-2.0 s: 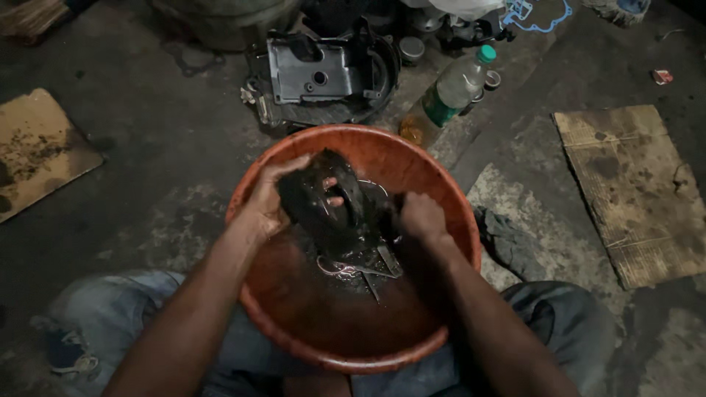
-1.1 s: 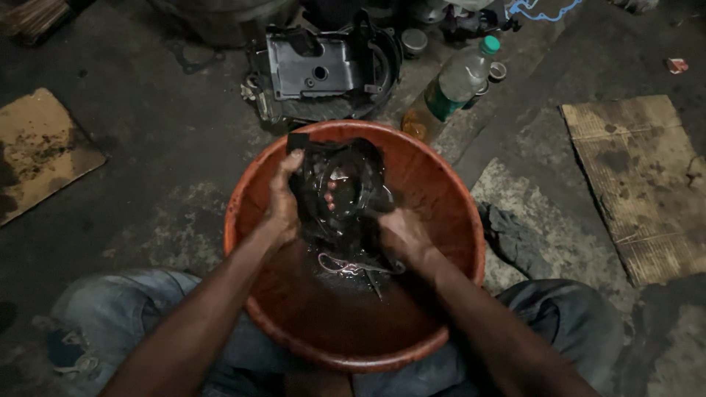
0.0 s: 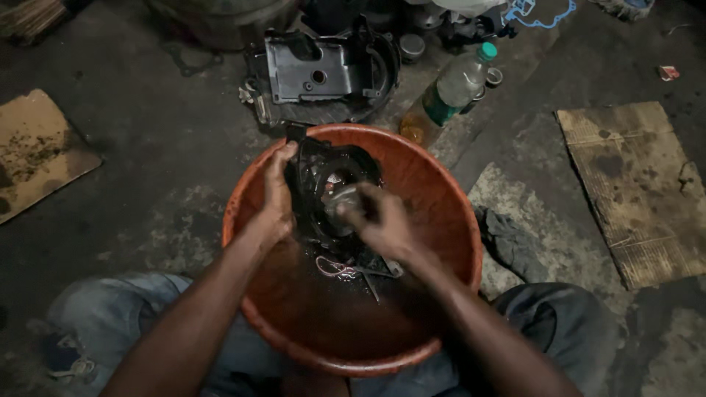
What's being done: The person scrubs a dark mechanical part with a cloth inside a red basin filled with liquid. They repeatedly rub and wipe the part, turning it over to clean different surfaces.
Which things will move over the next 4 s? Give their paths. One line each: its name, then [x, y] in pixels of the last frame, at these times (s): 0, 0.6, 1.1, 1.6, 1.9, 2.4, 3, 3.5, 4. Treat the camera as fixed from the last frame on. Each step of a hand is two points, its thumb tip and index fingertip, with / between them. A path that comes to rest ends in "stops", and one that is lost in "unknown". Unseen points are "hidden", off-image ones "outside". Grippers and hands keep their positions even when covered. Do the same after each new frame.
black plastic engine cover with round opening: [334, 196] [337, 195] [335, 197] [336, 221] [338, 227] [351, 235] [341, 231] [343, 233] [337, 237]
small dark scrubbing cloth: [349, 206] [324, 217] [331, 237] [394, 213] [388, 181] [323, 217] [382, 171] [349, 186] [332, 211]
left hand: [289, 143]/[318, 154] [289, 149]/[318, 160] [289, 147]/[325, 171] [288, 145]/[322, 191] [295, 151]/[330, 195] [307, 164]/[332, 173] [307, 155]/[333, 191] [310, 158]/[337, 183] [312, 156]/[341, 177]
right hand: [341, 208]/[348, 187] [321, 220]/[326, 201] [341, 249]/[336, 227] [396, 217]/[402, 213] [378, 183]/[385, 173] [317, 212]/[329, 194] [378, 164]/[389, 153] [349, 188]/[351, 176] [329, 211]/[332, 193]

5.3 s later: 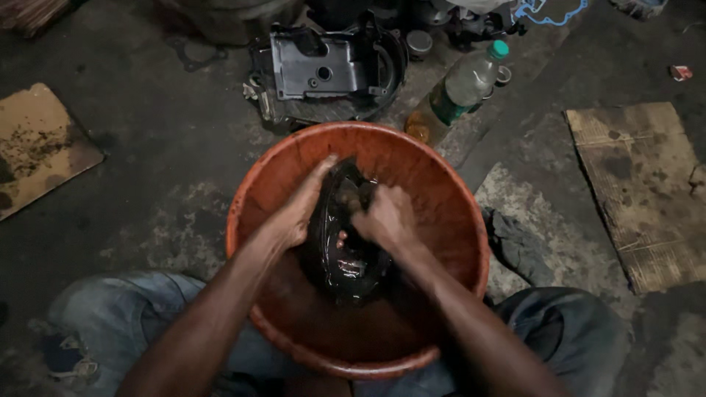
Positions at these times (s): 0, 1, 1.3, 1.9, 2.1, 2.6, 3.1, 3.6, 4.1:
black plastic engine cover with round opening: [346, 234] [343, 231] [343, 237] [349, 229] [346, 227] [341, 198] stops
small dark scrubbing cloth: [355, 201] [351, 220] [353, 223] [346, 234] [380, 194] [419, 184] [378, 227] [351, 245] [347, 243]
left hand: [333, 155]/[354, 194] [320, 159]/[346, 185] [331, 164]/[350, 194] [325, 156]/[340, 174] [312, 147]/[342, 175] [327, 183]/[330, 185] [326, 182]/[329, 189] stops
right hand: [353, 202]/[364, 203] [339, 229]/[352, 226] [341, 233]/[352, 227] [333, 250]/[333, 237] [367, 196]/[375, 179] [410, 181]/[422, 179] [373, 227]/[373, 221] [349, 249]/[349, 236] [347, 252]/[346, 237]

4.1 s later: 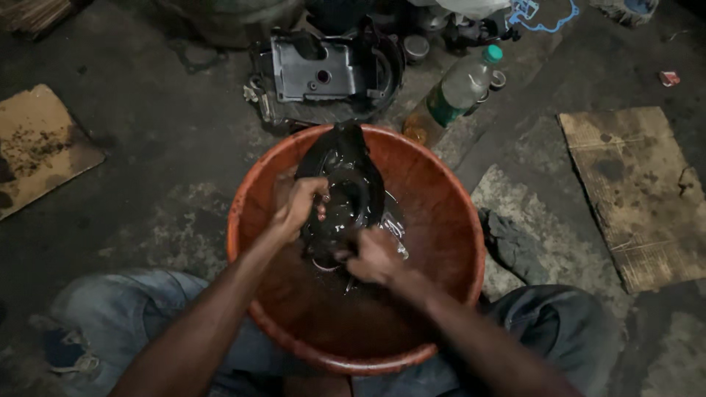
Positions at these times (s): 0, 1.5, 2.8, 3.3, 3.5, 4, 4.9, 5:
black plastic engine cover with round opening: [341, 196] [346, 150] [364, 173] [353, 150] [352, 150] [351, 144] [344, 183] [345, 186]
small dark scrubbing cloth: [347, 245] [381, 212] [373, 203] [372, 200] [375, 193] [354, 207] [385, 217] [393, 206]
left hand: [324, 187]/[328, 197] [333, 188]/[325, 139] [345, 208]/[341, 179] [336, 189]/[330, 158] [338, 193]/[329, 173] [343, 188]/[334, 164] [350, 198]/[333, 146] [357, 205]/[338, 141]
right hand: [348, 254]/[346, 239] [386, 222]/[393, 205] [386, 223]/[390, 217] [374, 195]/[384, 184] [378, 183]/[391, 178] [355, 200]/[355, 195] [395, 218]/[398, 211] [402, 208]/[402, 197]

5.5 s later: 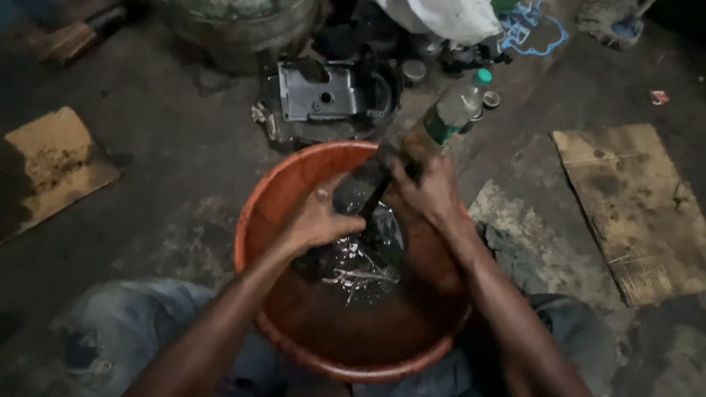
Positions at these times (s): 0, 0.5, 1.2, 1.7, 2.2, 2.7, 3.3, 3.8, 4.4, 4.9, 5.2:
black plastic engine cover with round opening: [359, 198] [360, 198] [361, 202] [361, 207] [352, 209] [349, 220] [353, 220] [351, 223] [356, 222] [353, 210] [333, 232]
small dark scrubbing cloth: [404, 168] [370, 209] [400, 159] [399, 189] [419, 156] [394, 239] [395, 212] [394, 207] [384, 202] [406, 189] [364, 201]
left hand: [362, 225]/[348, 170] [360, 215]/[365, 174] [360, 227]/[347, 174] [354, 227]/[347, 176] [339, 218]/[339, 164] [312, 222]/[327, 167] [365, 230]/[351, 194] [365, 219]/[353, 190] [344, 215]/[336, 207] [319, 199]/[314, 195] [318, 209]/[322, 181]
right hand: [386, 170]/[388, 157] [366, 202]/[369, 192] [387, 161]/[394, 147] [385, 176]/[388, 159] [422, 157]/[422, 152] [394, 239]/[396, 233] [391, 213]/[382, 201] [401, 213]/[385, 193] [395, 208]/[377, 187] [404, 187]/[400, 169] [366, 203]/[378, 187]

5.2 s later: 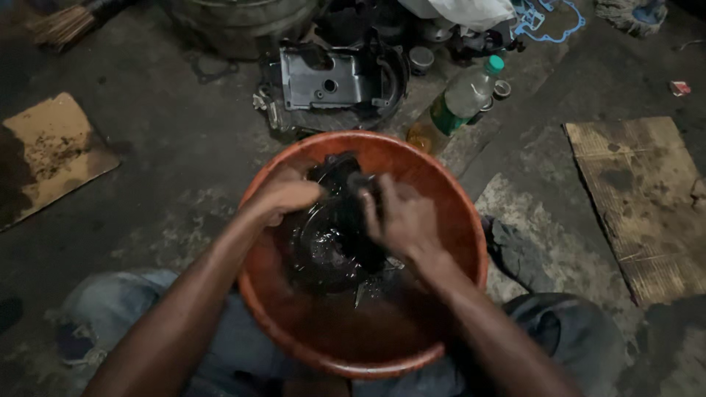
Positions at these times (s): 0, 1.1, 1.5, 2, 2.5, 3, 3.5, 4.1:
black plastic engine cover with round opening: [333, 223] [340, 222] [339, 224] [348, 220] [339, 215] [333, 233] [338, 235] [338, 241]
small dark scrubbing cloth: [365, 192] [352, 208] [351, 213] [403, 206] [392, 205] [359, 236] [371, 204] [356, 273]
left hand: [318, 199]/[323, 170] [339, 226]/[350, 190] [337, 224]/[354, 185] [323, 196]/[338, 166] [320, 159]/[336, 174] [337, 179]/[349, 188] [346, 185]/[357, 191] [351, 185]/[364, 194]
right hand: [366, 194]/[380, 178] [354, 205]/[361, 180] [359, 209]/[352, 185] [411, 206]/[411, 189] [396, 201]/[408, 182] [361, 237]/[369, 211] [367, 207]/[378, 186] [362, 273]/[360, 248]

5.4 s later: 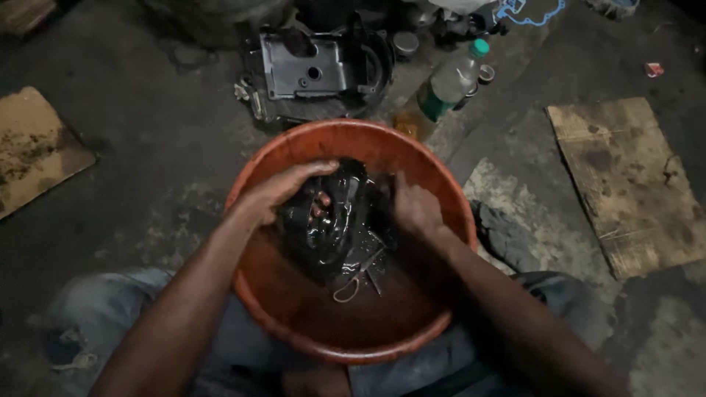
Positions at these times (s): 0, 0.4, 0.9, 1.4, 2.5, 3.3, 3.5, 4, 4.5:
black plastic engine cover with round opening: [325, 218] [324, 213] [325, 214] [323, 216] [337, 200] [333, 210] [335, 204] [334, 208] [330, 208]
small dark scrubbing cloth: [385, 196] [371, 203] [368, 203] [364, 202] [314, 249] [349, 264] [326, 262] [330, 265] [391, 213]
left hand: [334, 165]/[341, 183] [318, 184]/[310, 163] [298, 192]/[300, 159] [296, 193]/[299, 167] [306, 162]/[309, 154] [307, 162]/[309, 157] stops
right hand: [394, 206]/[401, 177] [372, 206]/[388, 191] [368, 201]/[379, 193] [368, 197]/[381, 183] [316, 254]/[309, 230] [360, 269]/[336, 246] [348, 279]/[325, 245] [353, 267]/[334, 239] [405, 213]/[403, 207]

